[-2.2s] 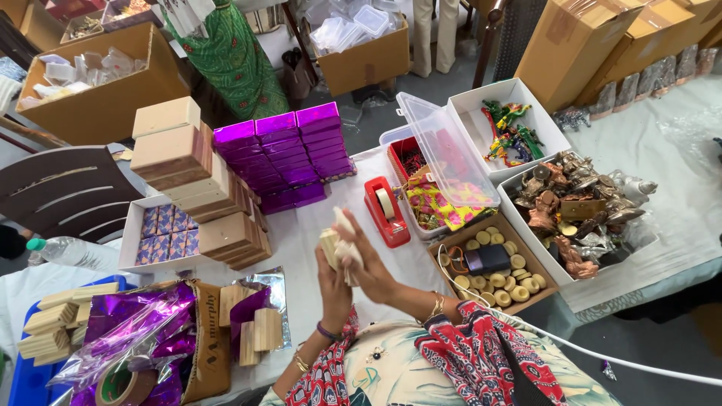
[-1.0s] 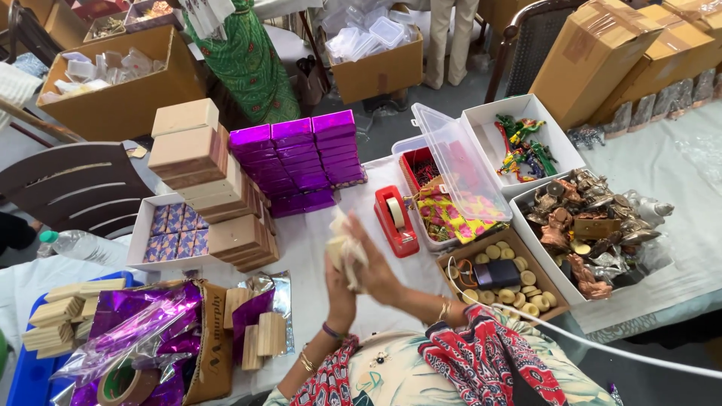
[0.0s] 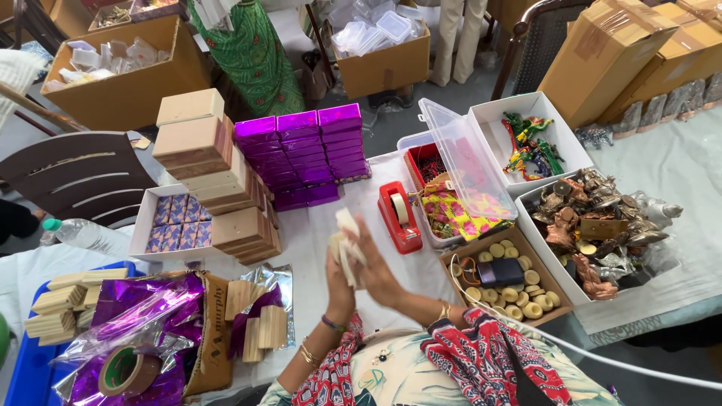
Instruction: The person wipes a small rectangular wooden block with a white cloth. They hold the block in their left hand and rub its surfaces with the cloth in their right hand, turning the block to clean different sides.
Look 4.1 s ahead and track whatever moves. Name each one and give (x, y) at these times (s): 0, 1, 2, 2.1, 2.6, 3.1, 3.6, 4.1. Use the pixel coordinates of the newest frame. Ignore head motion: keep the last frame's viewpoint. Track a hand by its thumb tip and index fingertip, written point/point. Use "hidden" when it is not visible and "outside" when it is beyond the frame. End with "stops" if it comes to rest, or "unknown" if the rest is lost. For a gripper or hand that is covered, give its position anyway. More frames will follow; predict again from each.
small rectangular wooden block: (341, 254) (335, 245) (337, 243) (348, 257) (350, 248) (349, 250) (328, 233) (331, 268)
white cloth: (350, 242) (348, 252) (354, 262) (352, 235) (357, 234) (352, 225) (356, 242) (345, 251)
left hand: (350, 254)/(347, 237) (337, 248)/(344, 241) (333, 246)/(341, 236) (344, 259)/(348, 243) (344, 257)/(342, 238) (349, 253)/(346, 233) (321, 244)/(318, 228) (335, 263)/(331, 254)
right hand: (354, 255)/(362, 214) (350, 263)/(349, 228) (354, 270)/(352, 233) (353, 258)/(351, 222) (357, 256)/(358, 220) (358, 242)/(364, 206) (352, 244)/(349, 223) (339, 258)/(338, 244)

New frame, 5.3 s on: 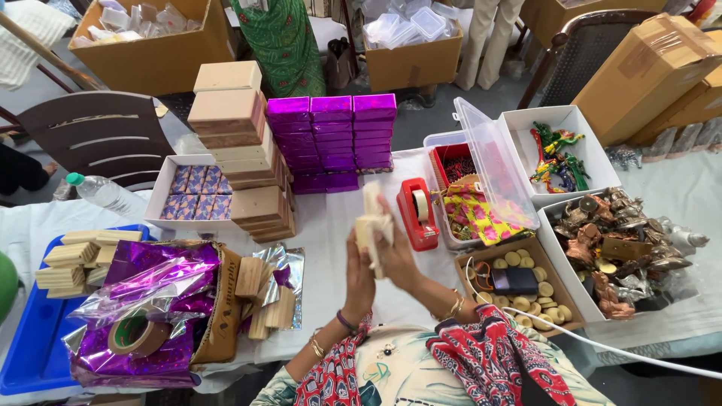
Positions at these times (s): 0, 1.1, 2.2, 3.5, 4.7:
small rectangular wooden block: (368, 242) (359, 227) (384, 237) (381, 263) (401, 251)
white cloth: (378, 219) (370, 237) (403, 228) (383, 247) (396, 216)
left hand: (362, 248)/(358, 225) (360, 244)/(349, 218) (401, 251)/(372, 233) (398, 274)/(381, 256) (395, 243)/(393, 227)
right hand: (379, 228)/(383, 197) (370, 251)/(389, 209) (413, 224)/(388, 225) (384, 249)/(374, 244) (401, 206)/(397, 182)

